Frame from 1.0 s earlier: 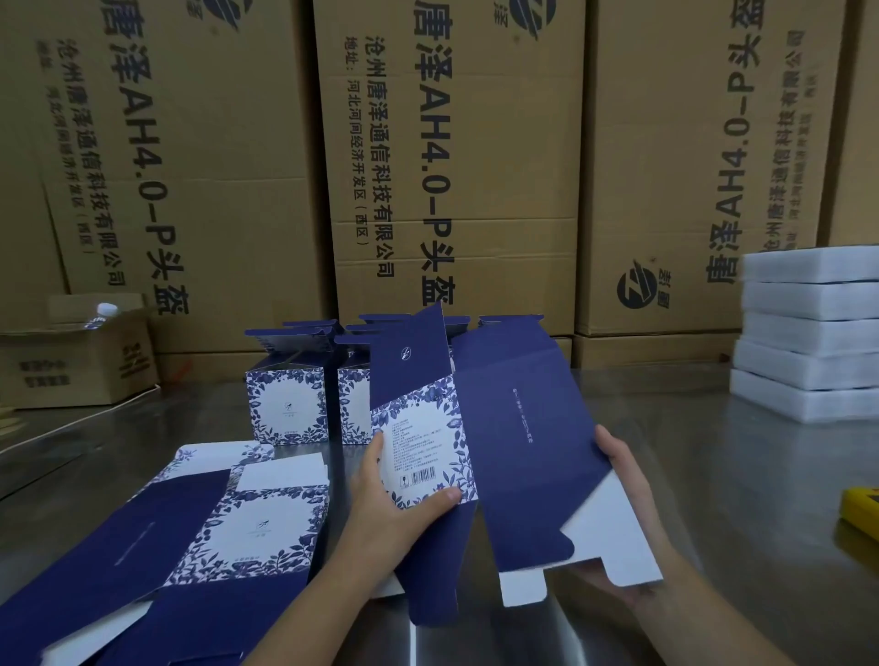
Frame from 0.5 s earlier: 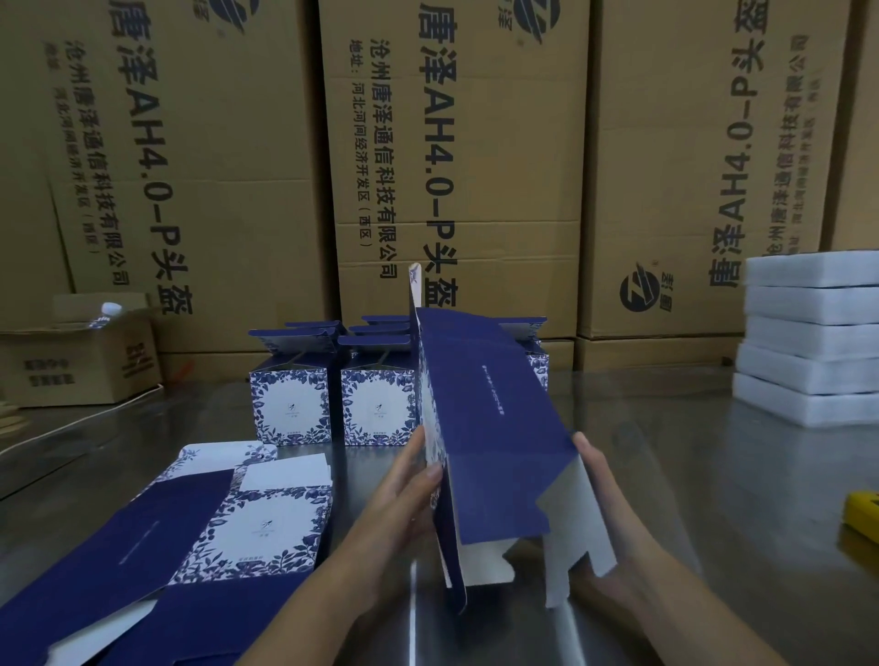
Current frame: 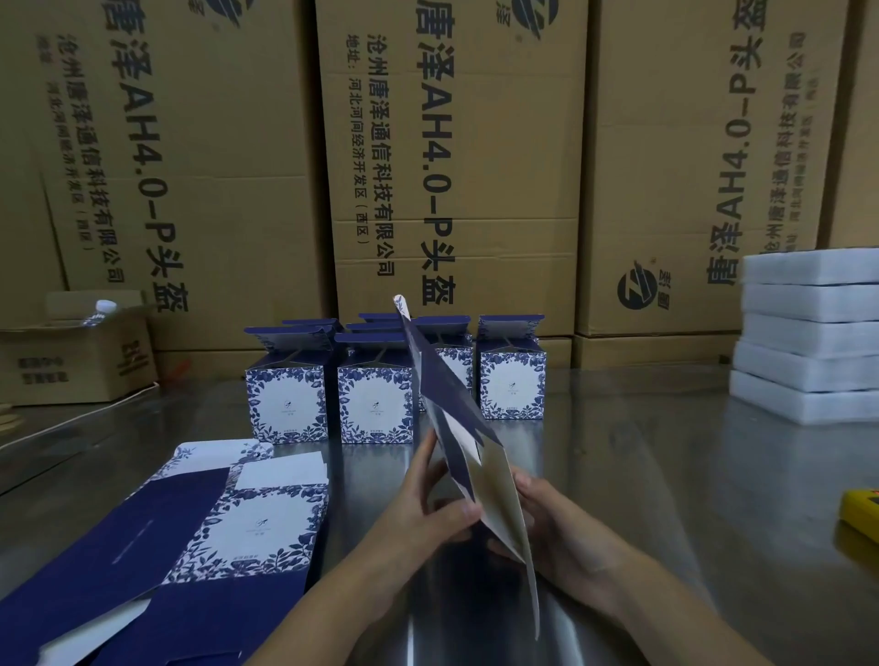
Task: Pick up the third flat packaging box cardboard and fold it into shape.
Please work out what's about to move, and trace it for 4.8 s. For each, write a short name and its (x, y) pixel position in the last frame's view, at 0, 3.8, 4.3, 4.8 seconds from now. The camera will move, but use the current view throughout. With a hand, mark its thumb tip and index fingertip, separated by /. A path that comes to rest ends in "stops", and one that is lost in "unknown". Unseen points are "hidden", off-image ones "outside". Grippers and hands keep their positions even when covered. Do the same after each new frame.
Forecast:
navy and white floral packaging box: (474, 453) (462, 459) (464, 493) (488, 498)
right hand: (496, 471)/(464, 461) (451, 508)/(469, 441) (529, 484)/(532, 435) (560, 450)/(562, 445)

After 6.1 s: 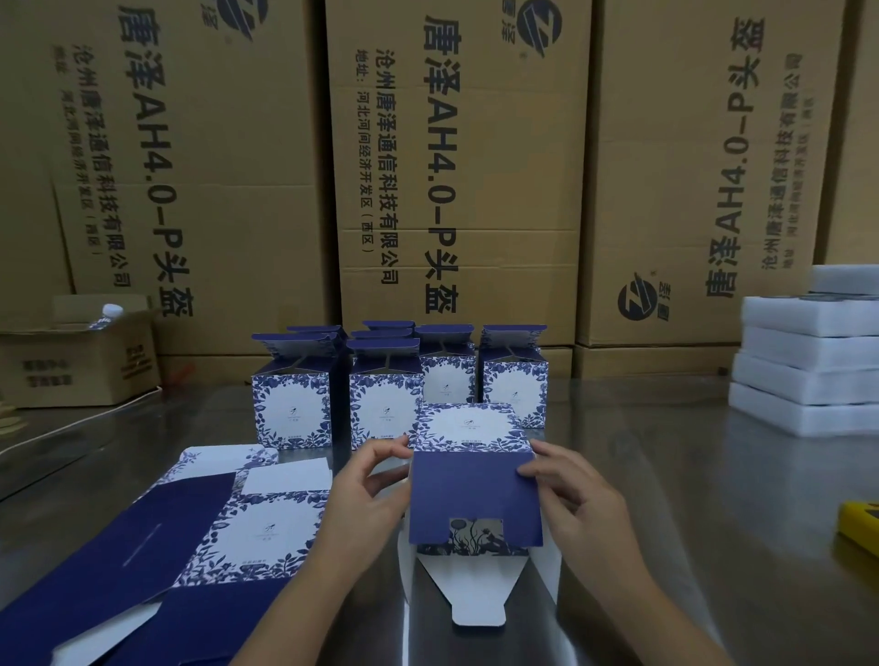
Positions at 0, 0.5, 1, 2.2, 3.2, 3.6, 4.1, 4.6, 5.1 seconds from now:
left hand: (422, 478)/(414, 461) (402, 481)/(417, 455) (404, 484)/(418, 477) (424, 470)/(434, 440) (444, 470)/(454, 451) (450, 467)/(458, 454) (455, 471)/(462, 455) (449, 471)/(456, 457) (447, 472)/(452, 455)
right hand: (539, 484)/(516, 478) (540, 490)/(514, 472) (545, 486)/(525, 485) (531, 496)/(507, 486) (453, 468)/(446, 450) (454, 467)/(450, 451) (458, 469)/(452, 452) (467, 472)/(459, 454) (467, 472)/(458, 453)

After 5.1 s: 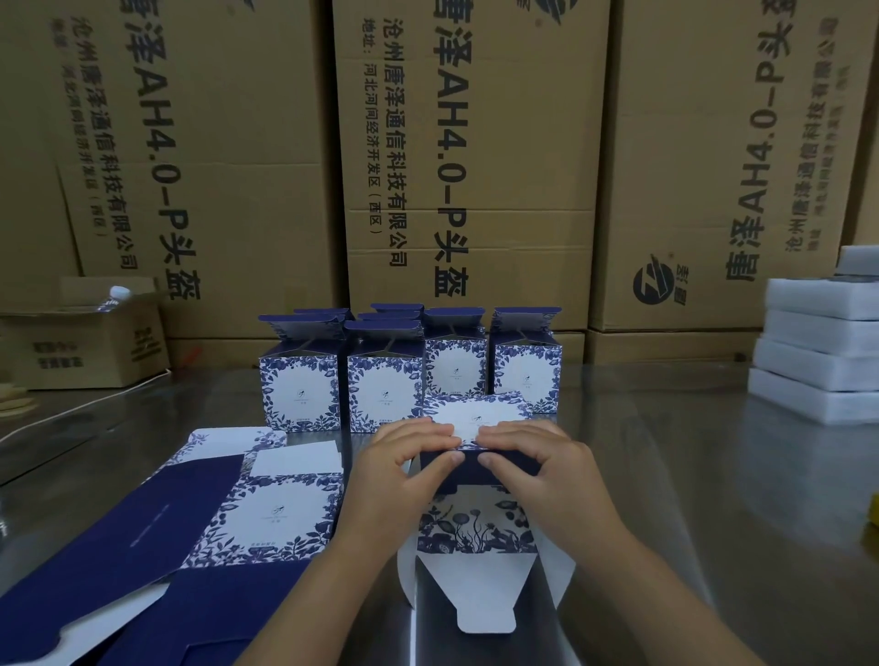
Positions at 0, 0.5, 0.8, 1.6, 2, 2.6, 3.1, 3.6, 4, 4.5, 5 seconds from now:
left hand: (460, 456)/(466, 438) (459, 455)/(464, 437) (454, 452)/(459, 436) (439, 450)/(445, 429) (431, 447)/(443, 428) (429, 447)/(442, 430) (420, 446)/(429, 428) (429, 448)/(435, 431) (426, 444)/(436, 438) (444, 452)/(452, 435) (443, 452)/(451, 438)
right hand: (481, 456)/(472, 437) (486, 458)/(477, 436) (496, 455)/(493, 436) (506, 453)/(503, 434) (509, 452)/(496, 433) (510, 449)/(496, 431) (518, 449)/(511, 428) (514, 450)/(506, 436) (502, 452)/(494, 436) (493, 450)/(488, 433) (491, 451)/(486, 437)

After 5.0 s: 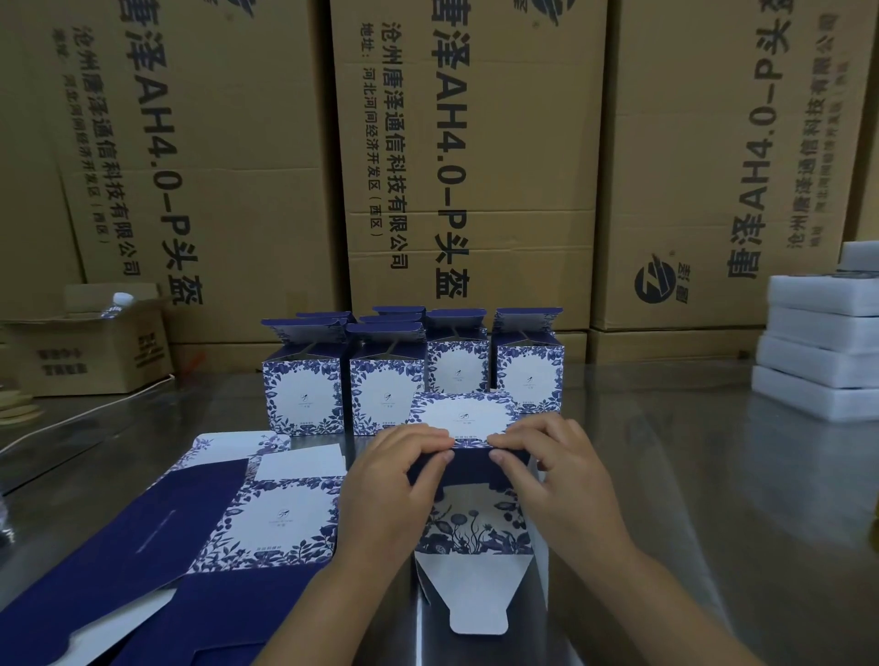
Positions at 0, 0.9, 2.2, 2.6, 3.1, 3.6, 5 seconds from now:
navy and white floral packaging box: (470, 479) (430, 444) (449, 454) (453, 458) (454, 465) (463, 478) (468, 479)
left hand: (447, 454)/(454, 441) (358, 416)/(364, 412) (381, 444)/(386, 428) (373, 436)/(396, 425) (418, 431)/(409, 396) (445, 457)/(443, 439) (458, 454)/(448, 449)
right hand: (495, 453)/(490, 439) (523, 429)/(494, 416) (509, 466)/(483, 447) (516, 461)/(484, 448) (519, 459)/(482, 451) (518, 461)/(488, 464) (494, 460)/(487, 446)

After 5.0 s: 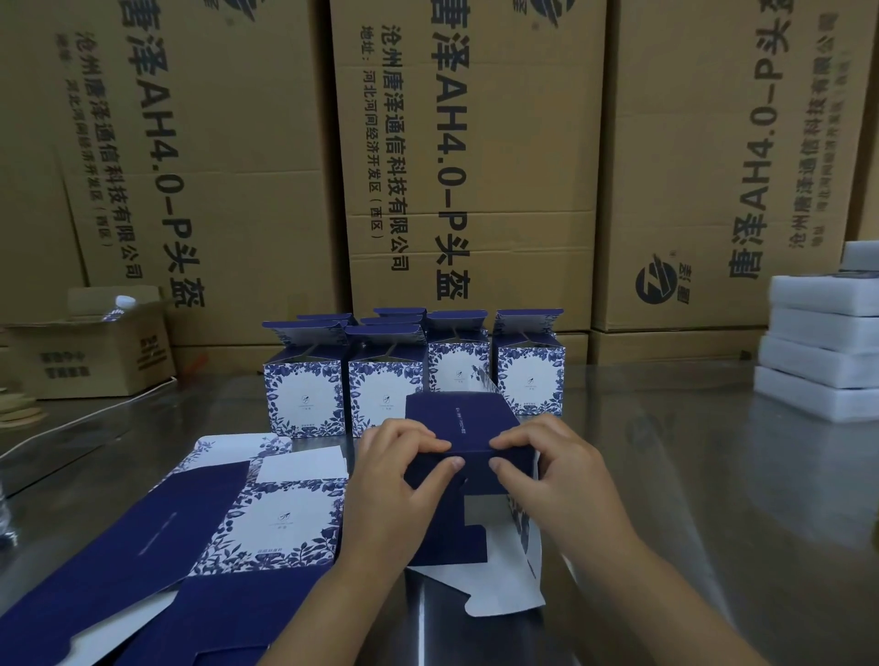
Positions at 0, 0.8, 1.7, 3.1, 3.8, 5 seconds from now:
left hand: (459, 456)/(449, 451) (476, 460)/(477, 441) (464, 456)/(468, 444) (446, 445)/(448, 441) (451, 450)/(455, 444) (464, 453)/(468, 438)

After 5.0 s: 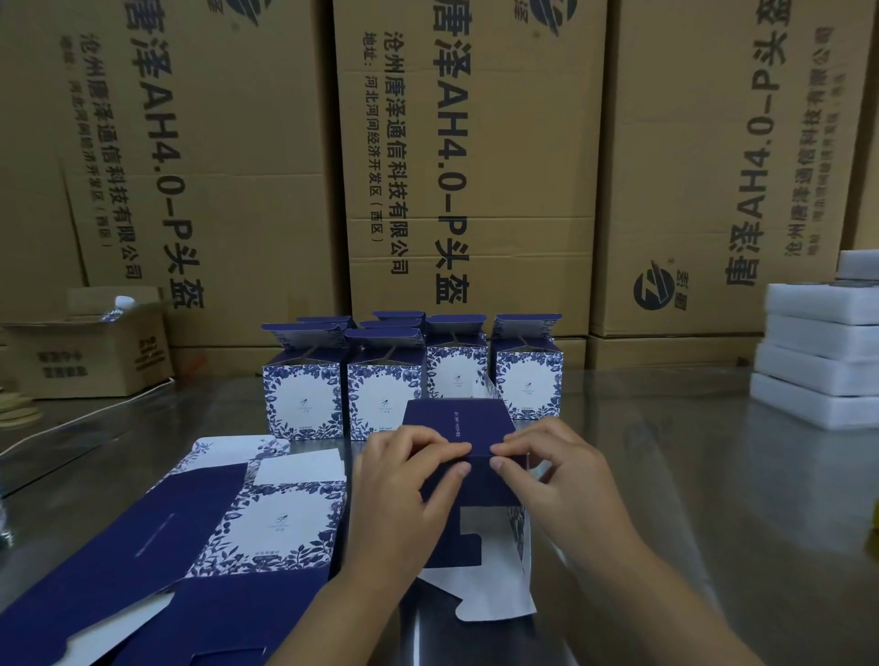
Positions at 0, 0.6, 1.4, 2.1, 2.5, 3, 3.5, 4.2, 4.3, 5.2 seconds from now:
navy and white floral packaging box: (463, 485) (443, 482) (444, 460) (455, 451) (505, 469) (501, 474) (506, 477) (508, 477) (507, 476) (500, 477)
left hand: (462, 457)/(466, 442) (469, 521)/(462, 426) (420, 446)/(392, 426) (422, 432)/(395, 423) (516, 588)/(490, 473) (452, 462)/(451, 428) (465, 477)/(467, 444) (461, 469)/(474, 443) (453, 468)/(470, 448) (457, 497)/(468, 424)
right hand: (494, 463)/(488, 454) (487, 456)/(471, 462) (513, 440)/(532, 489) (487, 467)/(488, 423) (540, 448)/(513, 420) (530, 454)/(504, 433) (559, 459)/(518, 407) (537, 425)/(522, 427) (534, 438)/(521, 433) (502, 458)/(505, 441)

